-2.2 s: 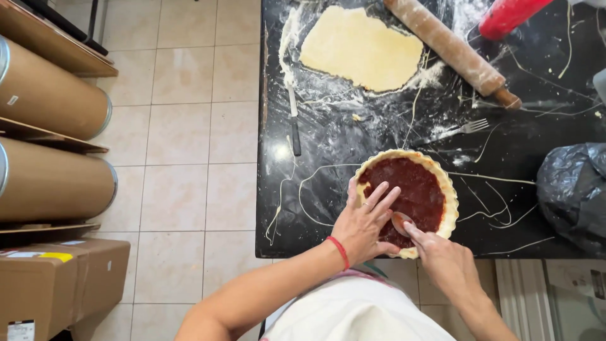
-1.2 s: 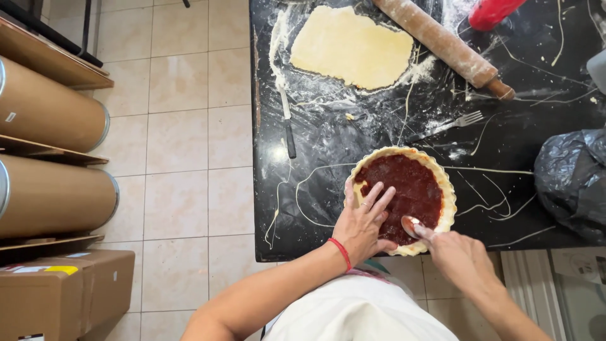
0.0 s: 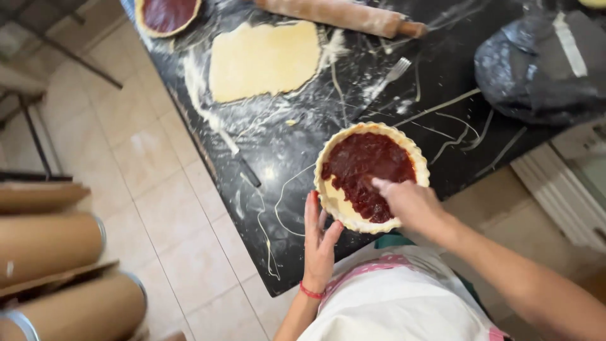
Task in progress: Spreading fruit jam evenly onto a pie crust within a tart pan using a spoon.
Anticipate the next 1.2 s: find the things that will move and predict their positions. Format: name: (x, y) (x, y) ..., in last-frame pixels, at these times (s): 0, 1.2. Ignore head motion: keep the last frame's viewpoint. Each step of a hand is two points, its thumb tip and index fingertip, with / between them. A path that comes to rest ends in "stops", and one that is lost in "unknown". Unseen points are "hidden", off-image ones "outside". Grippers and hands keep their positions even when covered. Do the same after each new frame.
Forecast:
metal spoon: (373, 184) (345, 182)
left hand: (340, 225)/(315, 192) (327, 221)/(307, 191)
right hand: (393, 189)/(377, 176) (359, 193)/(347, 178)

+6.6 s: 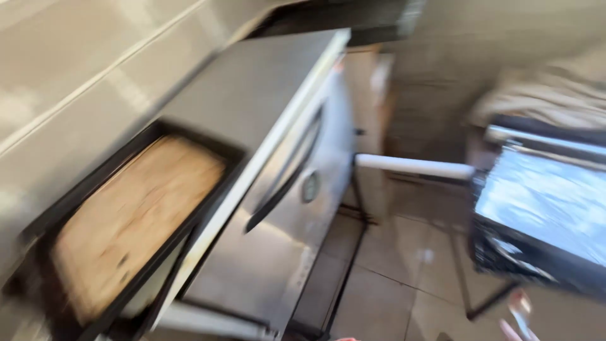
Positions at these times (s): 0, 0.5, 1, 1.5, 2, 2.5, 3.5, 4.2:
metal spoon: (522, 314) outside outside hidden hidden hidden outside outside
right hand: (514, 314)/(507, 319) outside outside outside outside outside outside outside

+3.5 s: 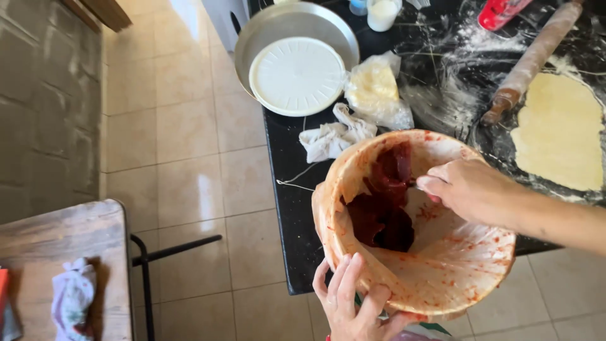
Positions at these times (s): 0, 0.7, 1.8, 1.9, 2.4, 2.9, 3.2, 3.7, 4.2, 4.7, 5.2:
metal spoon: (409, 184) (412, 234) (586, 320) outside outside outside outside outside outside outside outside
chunk of thick red jam: (391, 170) (379, 208) (524, 283) (604, 293) outside outside hidden hidden hidden hidden hidden
left hand: (420, 310)/(377, 293) (380, 240)/(359, 212) (519, 323)/(496, 277) (573, 333)/(543, 282) outside outside outside outside outside outside outside
right hand: (423, 185)/(441, 205) (427, 239)/(434, 249) outside/(601, 314) outside outside outside outside outside outside outside outside

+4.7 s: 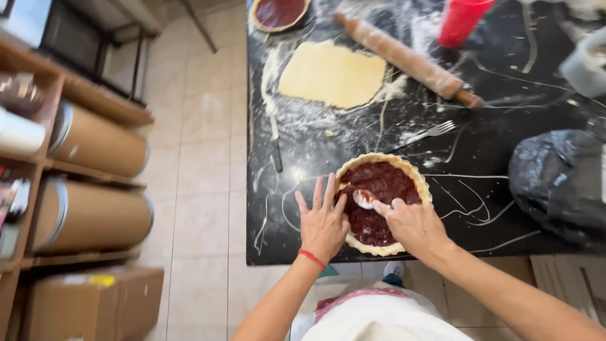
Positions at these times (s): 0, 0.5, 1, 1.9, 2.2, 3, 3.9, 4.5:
metal spoon: (366, 200) (365, 199) (364, 194) (357, 184) (359, 186) (360, 191) (350, 231) (349, 224)
left hand: (344, 221)/(343, 196) (350, 226)/(345, 201) (358, 221)/(344, 201) (372, 215)/(342, 195) (370, 223)/(341, 197) (362, 227)/(337, 205) (347, 238)/(316, 212) (345, 245)/(312, 214)
right hand: (396, 217)/(376, 199) (391, 213)/(371, 197) (382, 194)/(373, 195) (382, 182)/(362, 179) (374, 185)/(365, 187) (376, 192)/(365, 193) (373, 239)/(358, 230) (378, 231)/(355, 218)

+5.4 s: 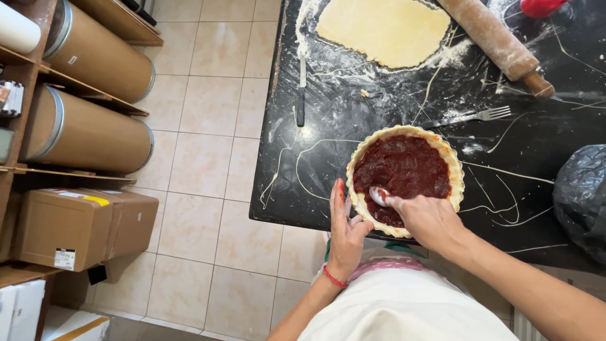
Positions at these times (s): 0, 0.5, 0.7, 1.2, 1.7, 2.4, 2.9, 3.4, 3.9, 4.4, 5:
metal spoon: (381, 197) (378, 183) (375, 189) (382, 211) (372, 175) (376, 198) (397, 213) (375, 174) (394, 180) (398, 172) (396, 157)
left hand: (368, 224)/(341, 177) (368, 223)/(338, 178) (369, 222)/(340, 178) (365, 222)/(338, 177) (367, 222)/(338, 178) (363, 218)/(337, 177) (364, 218)/(334, 180) (367, 214)/(336, 178) (366, 218)/(337, 180) (383, 203)/(376, 171) (379, 184)/(372, 162)
right hand: (405, 206)/(388, 198) (394, 186)/(386, 185) (393, 196)/(383, 194) (408, 218)/(389, 206) (393, 179)/(379, 176) (411, 212)/(385, 193) (436, 202)/(398, 203) (409, 165)/(374, 169) (423, 192)/(405, 192) (425, 186)/(406, 182) (425, 162)/(398, 155)

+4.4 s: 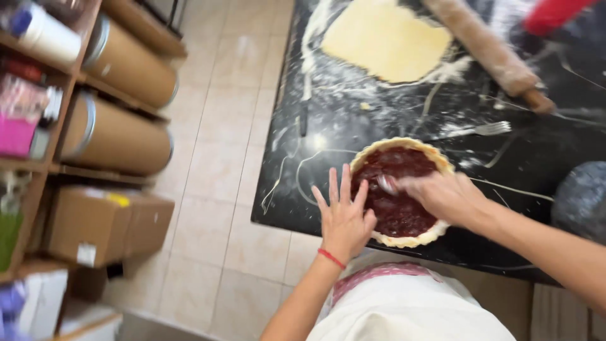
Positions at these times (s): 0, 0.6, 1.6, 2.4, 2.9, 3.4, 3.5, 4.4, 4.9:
metal spoon: (389, 184) (387, 169) (379, 160) (395, 201) (390, 178) (382, 199) (387, 209) (373, 201) (367, 192)
left hand: (371, 212)/(366, 181) (369, 194)/(364, 172) (376, 198)/(360, 168) (375, 186)/(363, 161) (365, 222)/(350, 184) (355, 230)/(329, 196) (357, 229)/(330, 196) (356, 237)/(325, 193) (359, 237)/(329, 192)
right hand: (415, 199)/(396, 194) (415, 175)/(391, 167) (398, 166)/(393, 166) (425, 212)/(401, 204) (413, 185)/(394, 178) (406, 205)/(390, 198) (411, 211)/(389, 203) (398, 207)/(379, 201) (388, 192)/(375, 190)

